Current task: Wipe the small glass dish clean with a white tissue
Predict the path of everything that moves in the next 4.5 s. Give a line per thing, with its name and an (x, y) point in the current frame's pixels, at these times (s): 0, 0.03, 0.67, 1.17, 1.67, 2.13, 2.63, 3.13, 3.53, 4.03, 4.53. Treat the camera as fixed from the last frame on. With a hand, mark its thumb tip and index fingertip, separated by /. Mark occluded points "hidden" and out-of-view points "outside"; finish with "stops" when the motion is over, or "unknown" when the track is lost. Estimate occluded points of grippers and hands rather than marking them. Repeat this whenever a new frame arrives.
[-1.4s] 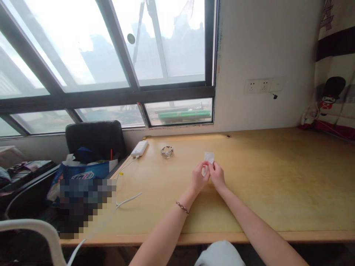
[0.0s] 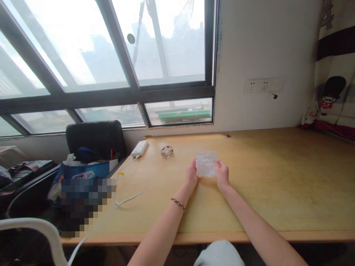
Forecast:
white tissue: (206, 164) (206, 164) (205, 176) (205, 168) (208, 166) (211, 164) (211, 163) (208, 163) (208, 169) (209, 172) (211, 171)
small glass dish: (167, 151) (167, 151) (167, 151) (167, 151) (168, 152) (186, 151) (210, 162) (200, 162) (204, 165) (205, 168) (207, 169)
left hand: (197, 160)/(201, 161) (198, 160)/(202, 161) (200, 166)/(200, 167) (192, 163)/(193, 164) (173, 155)/(170, 152) (189, 160)/(189, 156) (208, 171)/(201, 159) (202, 166)/(202, 167) (207, 173)/(205, 170) (207, 171)/(206, 171) (207, 172)/(206, 174)
right hand: (215, 161)/(213, 163) (215, 161)/(213, 162) (210, 166)/(210, 169) (211, 166)/(211, 169) unknown

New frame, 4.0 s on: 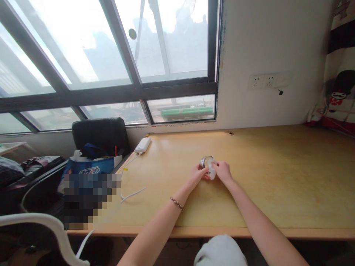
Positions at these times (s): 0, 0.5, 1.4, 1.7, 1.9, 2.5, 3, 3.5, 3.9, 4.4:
left hand: (209, 168)/(208, 168) (209, 169)/(208, 171) (200, 160)/(206, 162) (199, 159)/(206, 163) (208, 166)/(210, 163) (206, 171)/(203, 162) (209, 167)/(209, 163) (201, 160)/(208, 164) (203, 162)/(210, 165) (210, 169)/(211, 166)
right hand: (213, 162)/(214, 169) (211, 166)/(212, 169) (208, 167)/(206, 168) (210, 167)/(207, 170) (213, 165)/(209, 168) (212, 165)/(210, 167) (213, 163)/(211, 168) (211, 166)/(210, 170) (214, 162)/(213, 168) (207, 168)/(209, 174)

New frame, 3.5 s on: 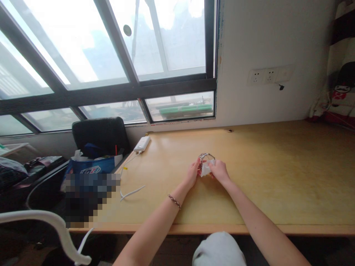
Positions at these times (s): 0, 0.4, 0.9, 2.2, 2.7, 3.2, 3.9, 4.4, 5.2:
white tissue: (207, 168) (208, 166) (210, 166) (211, 168) (212, 164) (214, 163) (210, 164) (216, 160) (201, 163)
left hand: (199, 158)/(206, 162) (201, 160)/(208, 163) (208, 166)/(209, 164) (211, 174)/(205, 155) (209, 167)/(208, 162) (210, 167)/(207, 165) (208, 166)/(205, 163) (200, 158)/(204, 164) (199, 158)/(203, 160)
right hand: (210, 163)/(208, 168) (213, 160)/(211, 166) (206, 166)/(207, 172) (209, 160)/(207, 161) (213, 160)/(213, 157) (214, 159)/(214, 161) (205, 163)/(203, 161) (219, 154)/(219, 156) (202, 168)/(200, 158)

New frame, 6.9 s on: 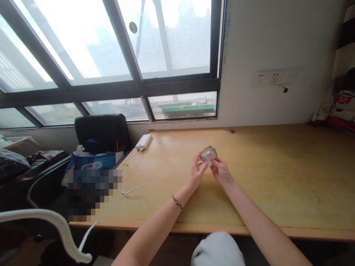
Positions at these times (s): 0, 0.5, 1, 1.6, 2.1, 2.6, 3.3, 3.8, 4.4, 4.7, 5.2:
white tissue: (209, 159) (207, 155) (202, 159) (207, 168) (207, 161) (206, 162) (204, 154) (208, 167) (203, 153) (207, 153) (208, 164)
small glass dish: (209, 155) (207, 153) (205, 156) (211, 168) (211, 159) (211, 161) (211, 164) (210, 160) (208, 163) (209, 164) (214, 157)
left hand: (207, 163)/(203, 153) (203, 161)/(206, 158) (196, 155)/(202, 158) (203, 162)/(206, 164) (208, 165)/(209, 164) (201, 158)/(206, 161) (206, 160)/(207, 159) (205, 160)/(209, 160) (203, 160)/(206, 156) (206, 163)/(210, 158) (208, 164)/(208, 160)
right hand: (211, 159)/(208, 154) (216, 156)/(213, 153) (215, 156)/(210, 155) (214, 157)/(209, 157) (220, 153)/(211, 153) (216, 155)/(212, 153) (210, 160)/(215, 153) (219, 154)/(214, 153) (215, 157)/(213, 158) (215, 157)/(213, 158) (223, 154)/(222, 156)

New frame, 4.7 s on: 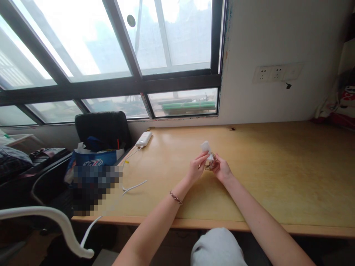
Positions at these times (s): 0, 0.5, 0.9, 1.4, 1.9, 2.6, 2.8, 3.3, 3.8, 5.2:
white tissue: (207, 151) (209, 161) (214, 165) (207, 156) (209, 159) (200, 158) (204, 157) (213, 158) (211, 159) (209, 159)
small glass dish: (210, 161) (215, 155) (213, 155) (210, 157) (211, 156) (205, 164) (207, 165) (209, 157) (213, 157) (215, 157)
left hand: (206, 161)/(211, 156) (208, 161)/(208, 158) (214, 169)/(216, 167) (202, 158)/(202, 157) (210, 166)/(212, 166) (200, 157)/(201, 155) (204, 159)/(206, 158) (213, 167)/(218, 168) (211, 166)/(214, 166) (211, 166)/(214, 165)
right hand: (215, 154)/(214, 155) (224, 151)/(223, 153) (222, 152)/(220, 154) (218, 152)/(217, 154) (218, 153)/(218, 157) (211, 157)/(212, 164) (210, 158)/(211, 165) (216, 154)/(213, 155) (220, 154)/(218, 154) (222, 153)/(222, 154)

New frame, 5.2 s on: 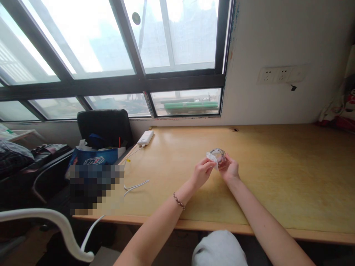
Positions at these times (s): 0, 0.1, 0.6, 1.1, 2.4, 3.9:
white tissue: (212, 160) (212, 159) (205, 156) (204, 154) (214, 170) (202, 169)
small glass dish: (217, 157) (219, 157) (218, 159) (212, 165) (215, 157) (213, 169)
left hand: (214, 167)/(217, 166) (214, 167)/(217, 166) (208, 162)/(212, 161) (206, 160)/(209, 159) (216, 170)/(217, 172) (207, 158)/(206, 159)
right hand: (225, 154)/(225, 155) (226, 154)/(226, 155) (225, 154)/(225, 157) (218, 158)/(220, 162) (222, 154)/(221, 158) (219, 157)/(219, 163)

